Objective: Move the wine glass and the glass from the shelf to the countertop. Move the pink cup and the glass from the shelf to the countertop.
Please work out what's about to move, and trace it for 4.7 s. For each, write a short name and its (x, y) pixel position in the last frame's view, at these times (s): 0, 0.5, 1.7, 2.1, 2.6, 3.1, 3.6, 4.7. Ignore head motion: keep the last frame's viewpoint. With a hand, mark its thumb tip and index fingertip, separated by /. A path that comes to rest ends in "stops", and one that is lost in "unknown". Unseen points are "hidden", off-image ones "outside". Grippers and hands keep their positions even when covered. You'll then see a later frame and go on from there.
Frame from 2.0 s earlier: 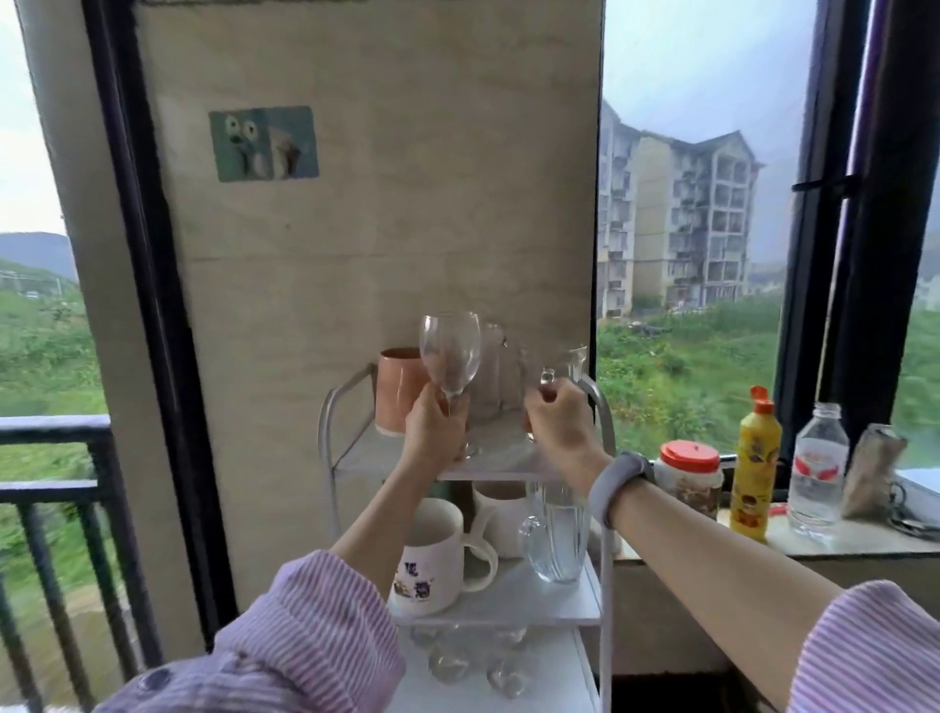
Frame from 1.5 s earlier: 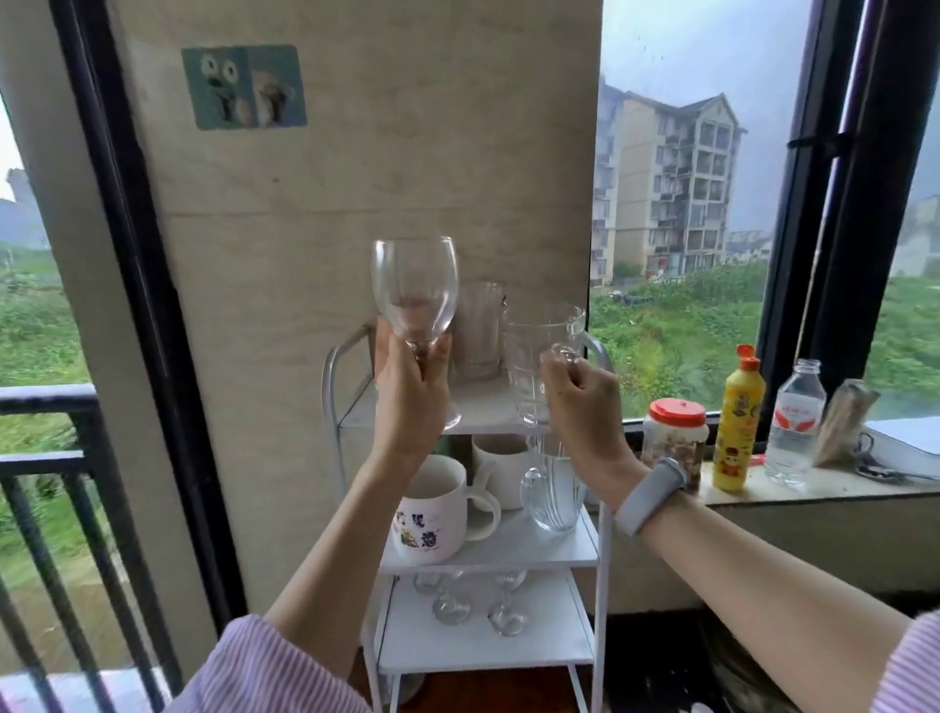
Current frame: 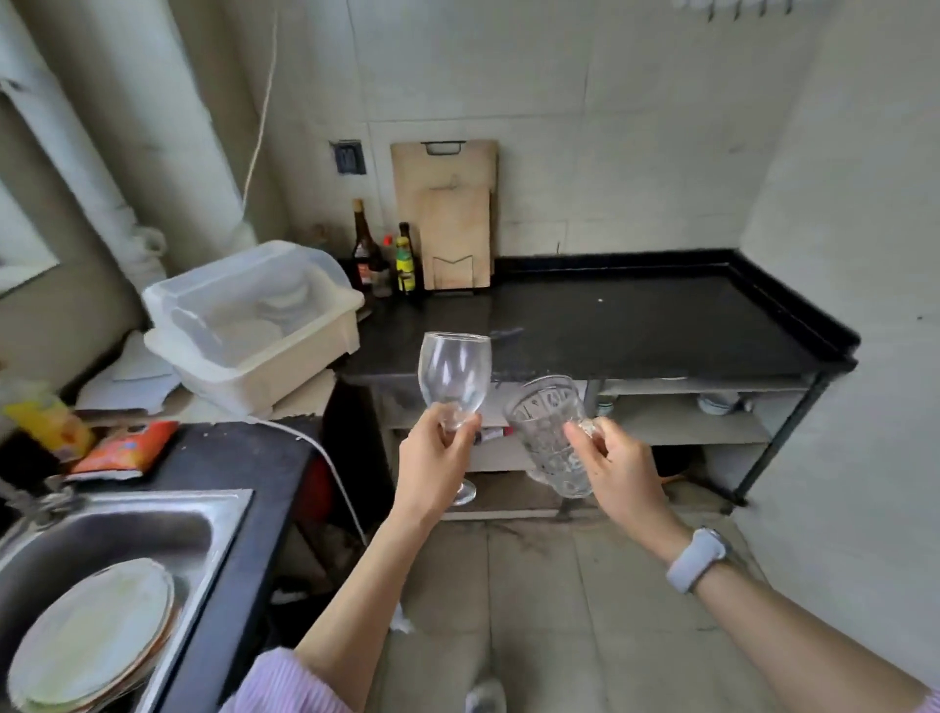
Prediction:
clear wine glass: (455, 404) (520, 248) (545, 256) stops
patterned glass mug: (554, 435) (590, 266) (573, 258) stops
left hand: (472, 419)/(462, 440) (529, 255)/(524, 265) (551, 263)/(548, 268) (555, 262)/(550, 268) (547, 271)/(539, 267) (464, 262)/(451, 256) (277, 567)/(231, 586) unknown
right hand: (565, 427)/(596, 462) (599, 260)/(604, 273) (576, 257)/(576, 261) (576, 260)/(572, 268) (577, 264)/(582, 257) (498, 254)/(490, 252) (322, 451)/(295, 458) unknown

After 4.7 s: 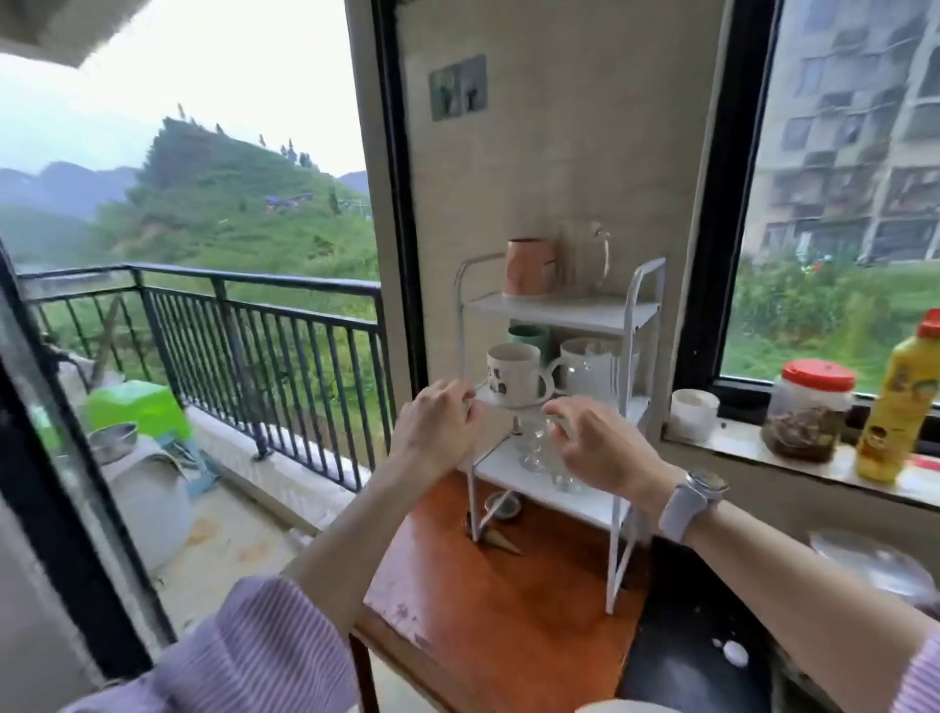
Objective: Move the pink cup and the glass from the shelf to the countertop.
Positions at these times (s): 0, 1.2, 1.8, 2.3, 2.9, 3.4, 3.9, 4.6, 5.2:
pink mug: (530, 268) (531, 269) (510, 263) (481, 306) outside hidden hidden hidden hidden
tall plain glass mug: (585, 256) (562, 252) (539, 252) (521, 320) outside hidden hidden hidden hidden
left hand: (475, 392)/(471, 392) (524, 253)/(527, 268) (500, 255)/(505, 277) (464, 311)/(468, 337) outside unknown
right hand: (550, 416)/(546, 415) (577, 251)/(574, 254) (555, 259)/(557, 270) (551, 334)/(545, 356) outside unknown

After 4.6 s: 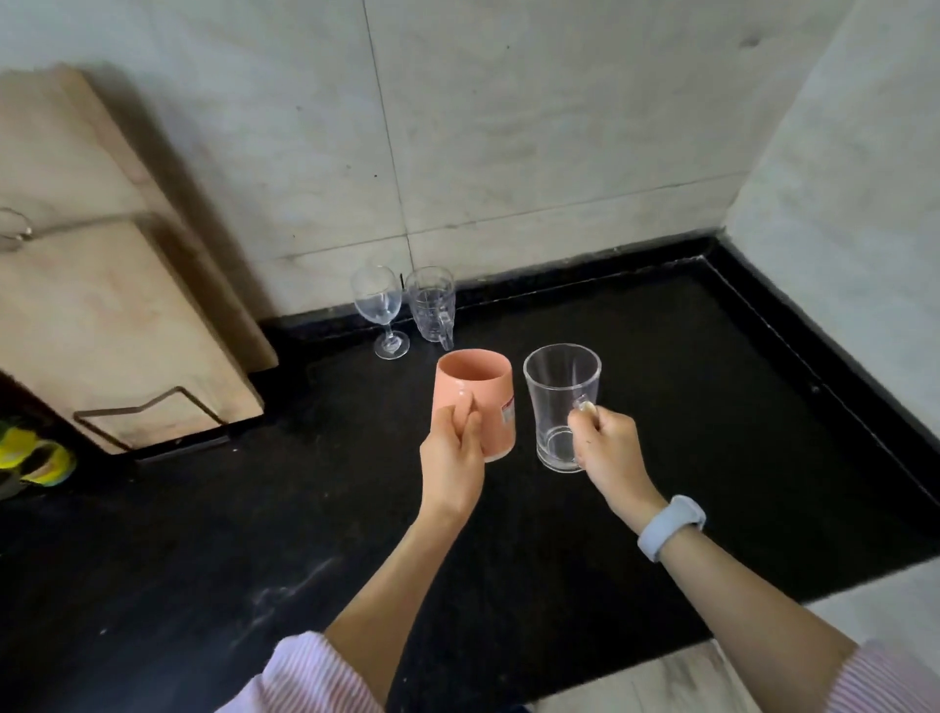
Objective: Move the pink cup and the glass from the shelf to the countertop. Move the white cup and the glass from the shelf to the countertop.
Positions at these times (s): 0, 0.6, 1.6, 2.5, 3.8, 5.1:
pink mug: (474, 403) (489, 314) stops
tall plain glass mug: (562, 406) (542, 306) (546, 289) stops
left hand: (469, 408)/(470, 426) (497, 319)/(497, 332) (508, 331)/(496, 329) outside unknown
right hand: (572, 414)/(582, 445) (545, 313)/(553, 329) (551, 323)/(561, 298) outside unknown

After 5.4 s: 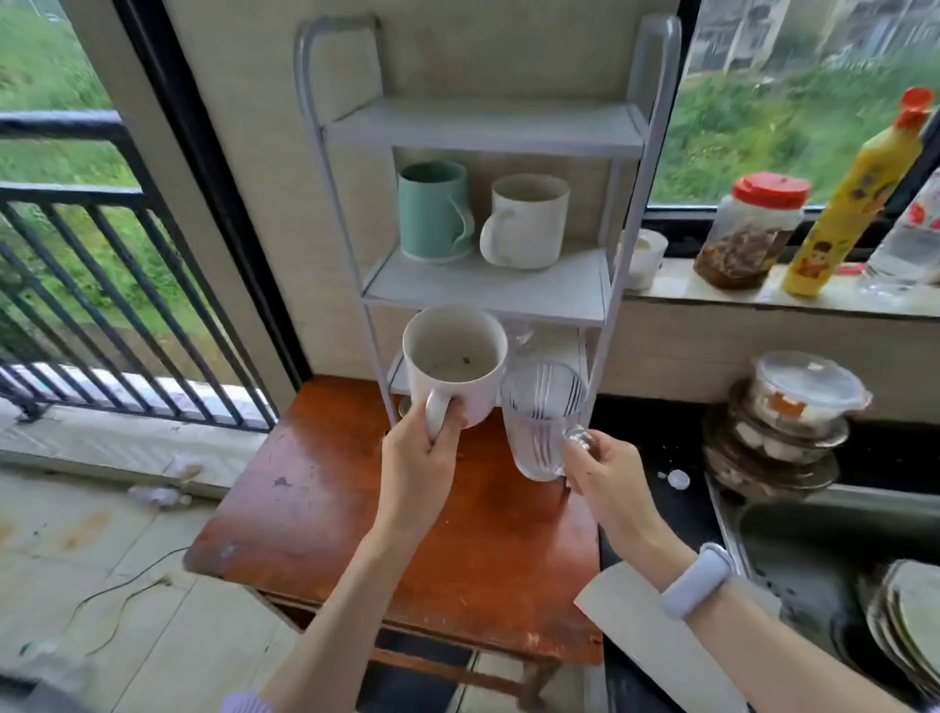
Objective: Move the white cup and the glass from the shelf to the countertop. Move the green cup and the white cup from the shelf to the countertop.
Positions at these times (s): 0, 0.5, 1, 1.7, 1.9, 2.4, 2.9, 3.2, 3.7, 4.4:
white printed mug: (455, 366) (700, 481) outside hidden hidden hidden hidden hidden hidden hidden
ribbed glass mug: (540, 419) (800, 559) hidden hidden hidden hidden hidden hidden hidden hidden
left hand: (459, 401)/(469, 420) (709, 523)/(721, 550) outside unknown
right hand: (556, 436)/(567, 481) (826, 607)/(867, 660) unknown

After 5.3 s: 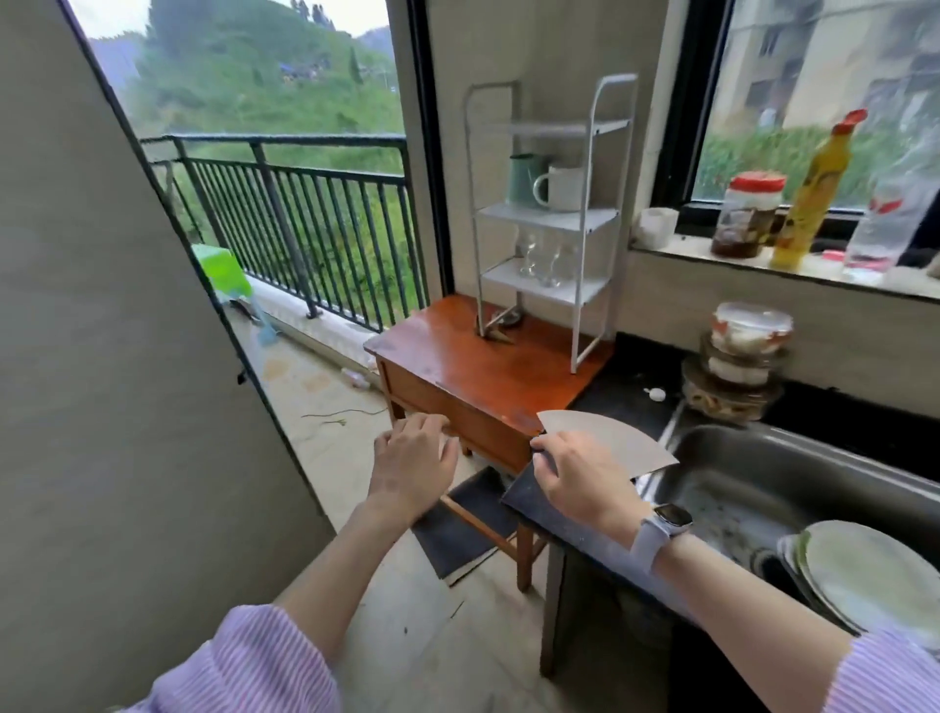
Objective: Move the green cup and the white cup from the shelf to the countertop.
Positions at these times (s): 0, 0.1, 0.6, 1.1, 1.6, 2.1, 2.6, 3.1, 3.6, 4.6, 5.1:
green mug: (527, 178) (527, 178) (527, 178) (527, 178) (522, 181) (523, 184) (499, 195) (530, 258) (840, 512) hidden hidden
cream printed mug: (567, 187) (567, 187) (567, 187) (567, 187) (565, 187) (558, 189) (538, 207) (581, 300) (926, 704) hidden hidden
left hand: (454, 440)/(447, 423) (452, 373)/(446, 364) (471, 235)/(471, 231) (514, 192)/(518, 181) (530, 178)/(525, 190) (520, 184)/(518, 196) (493, 203)/(487, 213) (520, 272)/(515, 279) (799, 523)/(754, 524) unknown
right hand: (537, 458)/(532, 449) (523, 389)/(519, 388) (516, 248)/(515, 247) (530, 203)/(534, 193) (543, 197)/(545, 205) (543, 197)/(541, 195) (531, 228)/(523, 231) (573, 326)/(554, 331) outside unknown

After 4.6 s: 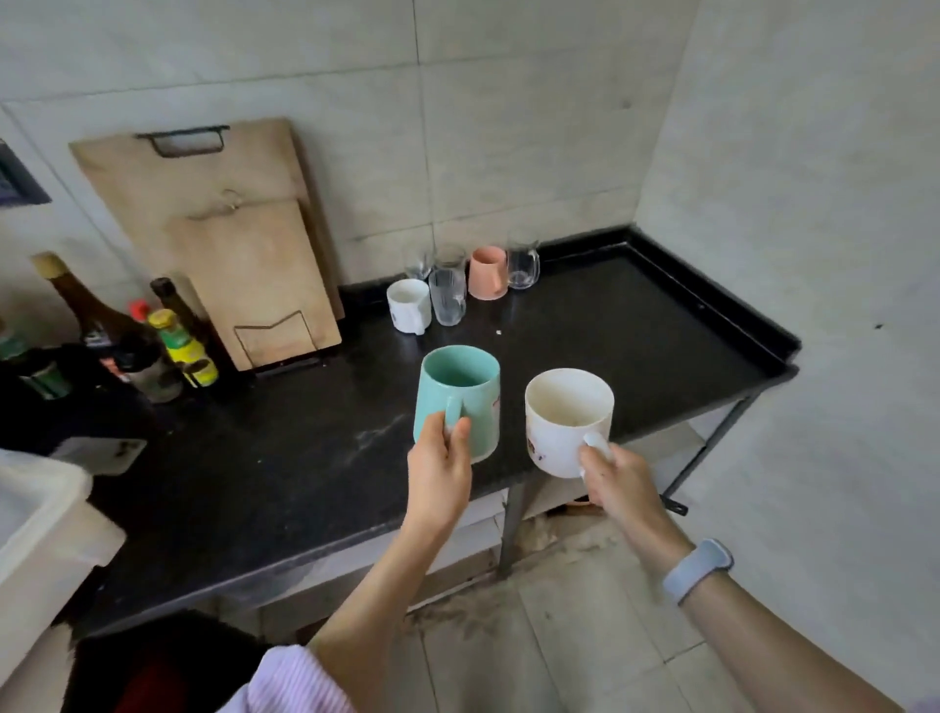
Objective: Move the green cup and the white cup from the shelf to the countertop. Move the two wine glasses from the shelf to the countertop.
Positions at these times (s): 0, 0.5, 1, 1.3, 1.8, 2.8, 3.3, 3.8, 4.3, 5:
green mug: (458, 401) (500, 313) (491, 292) (485, 292) (485, 294) hidden hidden hidden hidden hidden
cream printed mug: (568, 420) (548, 316) (532, 292) (528, 285) (528, 287) hidden hidden hidden hidden hidden
left hand: (460, 415)/(459, 430) (497, 324)/(500, 337) (494, 307)/(500, 317) (496, 310)/(500, 312) (500, 316)/(494, 315) outside unknown
right hand: (581, 447)/(590, 474) (555, 339)/(561, 342) (538, 313)/(546, 316) (530, 308)/(531, 314) (532, 306)/(536, 309) outside unknown

